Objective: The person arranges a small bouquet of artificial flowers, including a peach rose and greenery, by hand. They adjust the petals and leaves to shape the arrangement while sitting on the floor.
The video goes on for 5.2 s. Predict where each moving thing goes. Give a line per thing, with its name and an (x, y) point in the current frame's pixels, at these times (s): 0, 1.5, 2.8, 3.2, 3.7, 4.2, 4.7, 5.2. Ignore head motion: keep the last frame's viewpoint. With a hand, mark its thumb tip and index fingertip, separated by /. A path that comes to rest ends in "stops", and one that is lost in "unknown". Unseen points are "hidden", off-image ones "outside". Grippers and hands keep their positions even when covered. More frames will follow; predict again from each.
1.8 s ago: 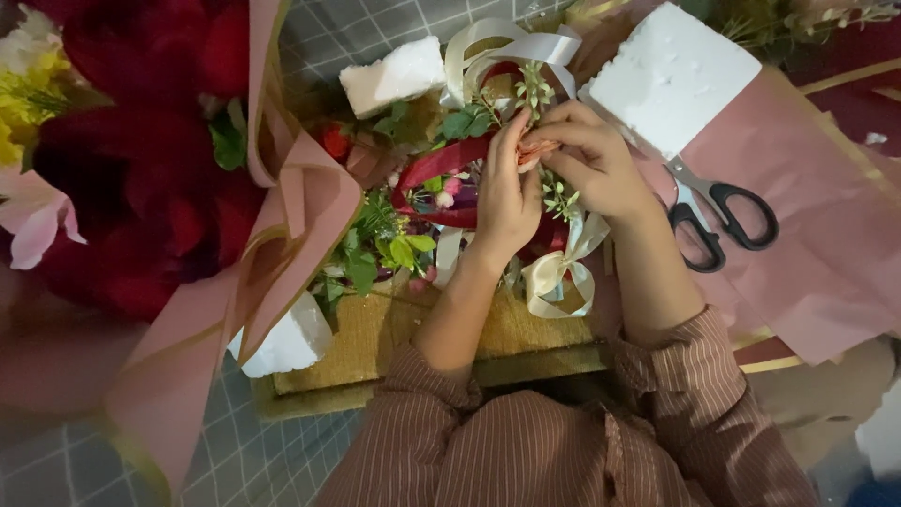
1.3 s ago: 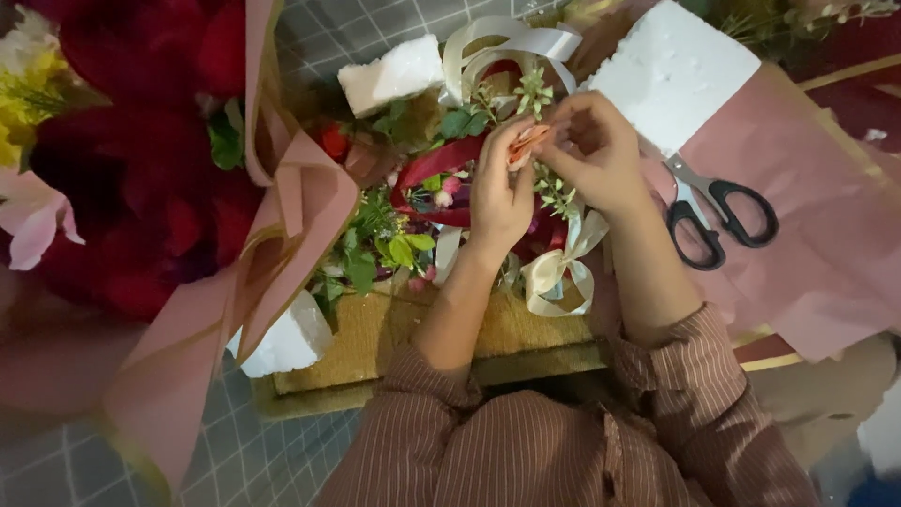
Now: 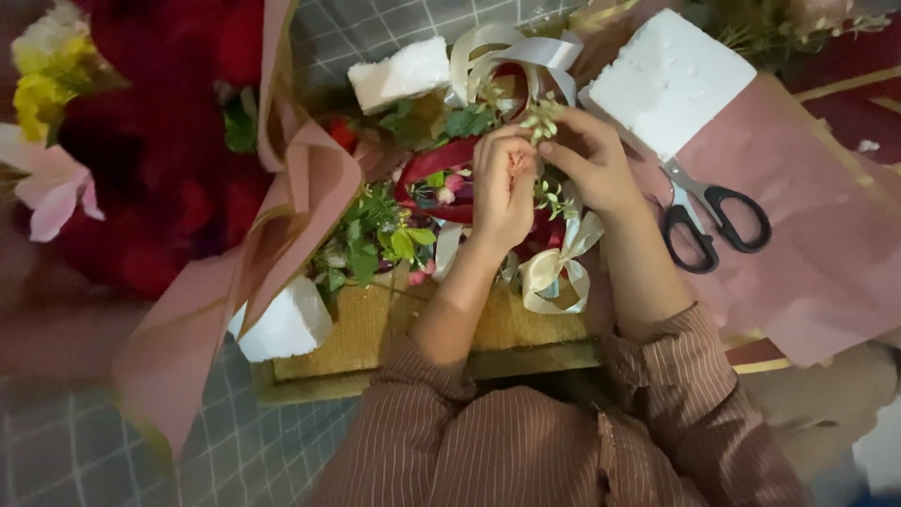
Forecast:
peach artificial rose with greenery sprigs: (527, 158) (531, 179) (536, 181) (532, 180) (529, 175) (522, 179) (527, 183) (519, 180)
left hand: (525, 157)/(532, 153) (542, 192)/(526, 153) (532, 196)/(518, 179) (537, 201)/(517, 165) (532, 195)/(505, 157) (523, 189)/(508, 159) (523, 187)/(519, 176) (511, 178)/(515, 171)
right hand: (533, 140)/(535, 116) (548, 167)/(544, 153) (540, 178)/(534, 160) (536, 173)/(541, 160) (538, 166)/(540, 152) (531, 177)/(535, 154) (531, 179)/(527, 167) (520, 193)/(520, 161)

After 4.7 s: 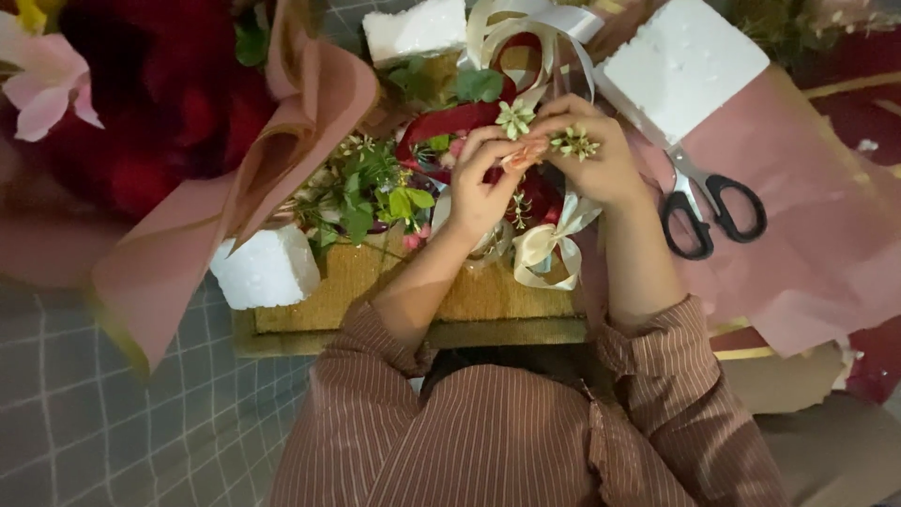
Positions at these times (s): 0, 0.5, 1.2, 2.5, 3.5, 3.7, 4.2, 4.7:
peach artificial rose with greenery sprigs: (528, 151) (521, 146) (531, 142) (539, 141) (534, 145) (532, 149) (528, 149) (534, 133)
left hand: (524, 155)/(521, 143) (513, 145)/(518, 137) (523, 158)/(522, 142) (527, 161)/(520, 138) (518, 160)/(512, 143) (516, 162)/(509, 147) (514, 160)/(508, 145) (521, 151)/(515, 116)
right hand: (533, 146)/(530, 133) (520, 159)/(524, 126) (541, 136)/(545, 123) (563, 137)/(557, 118) (550, 141)/(548, 118) (542, 144)/(545, 124) (536, 143)/(541, 122) (542, 133)/(545, 110)

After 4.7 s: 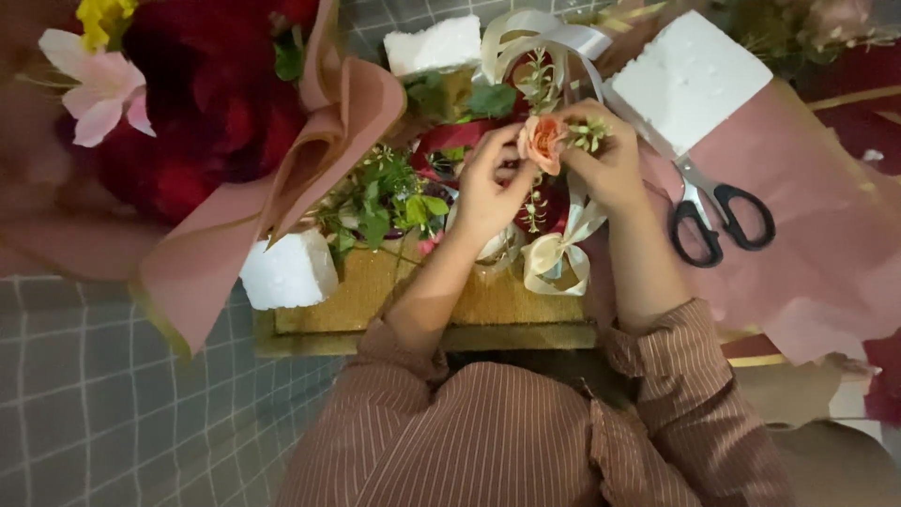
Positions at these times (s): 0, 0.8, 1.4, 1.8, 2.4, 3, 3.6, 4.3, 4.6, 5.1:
peach artificial rose with greenery sprigs: (543, 142) (546, 143) (541, 136) (541, 138) (540, 144) (534, 141) (541, 142) (549, 146) (544, 148) (529, 153)
left hand: (531, 159)/(525, 127) (551, 157)/(535, 125) (541, 151)/(524, 121) (535, 154)/(520, 127) (527, 153)/(534, 129) (530, 151)/(525, 124) (539, 156)/(524, 125) (551, 169)/(534, 128) (543, 161)/(526, 131) (531, 156)/(518, 137)
right hand: (551, 143)/(554, 121) (553, 140)/(555, 125) (550, 131)/(552, 111) (551, 135)/(557, 116) (538, 147)/(547, 115) (552, 134)/(551, 120) (562, 139)/(557, 115) (539, 148)/(552, 116) (570, 135)/(561, 113) (550, 143)/(544, 122)

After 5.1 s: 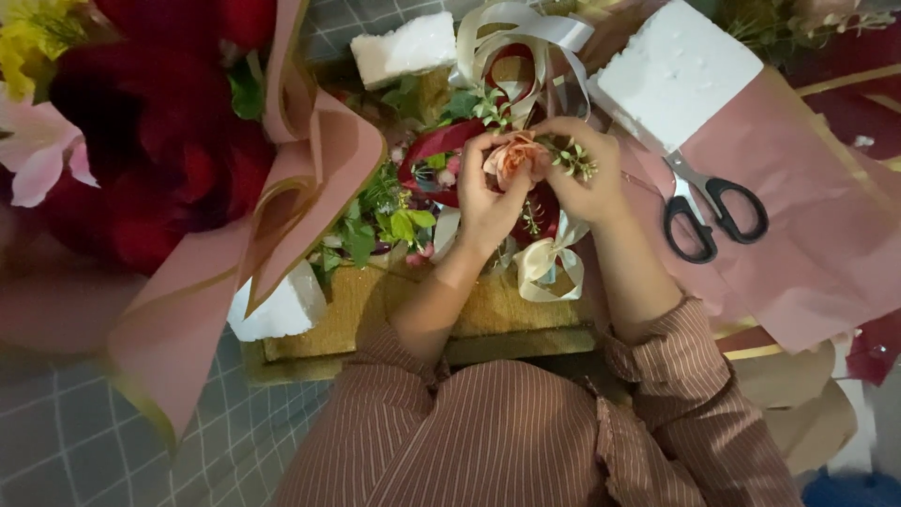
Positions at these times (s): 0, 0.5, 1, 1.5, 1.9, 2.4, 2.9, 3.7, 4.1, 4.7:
left hand: (521, 161)/(506, 141) (514, 160)/(500, 138) (509, 160)/(499, 141) (516, 163)/(490, 135) (517, 159)/(490, 130) (526, 164)/(496, 135) (522, 164)/(496, 133) (512, 158)/(510, 151) stops
right hand: (542, 148)/(534, 127) (540, 152)/(524, 134) (553, 159)/(528, 130) (536, 155)/(528, 138) (537, 152)/(532, 137) (541, 153)/(532, 135) (545, 142)/(534, 126) (517, 163)/(518, 140) (540, 147)/(521, 131) (533, 147)/(519, 132)

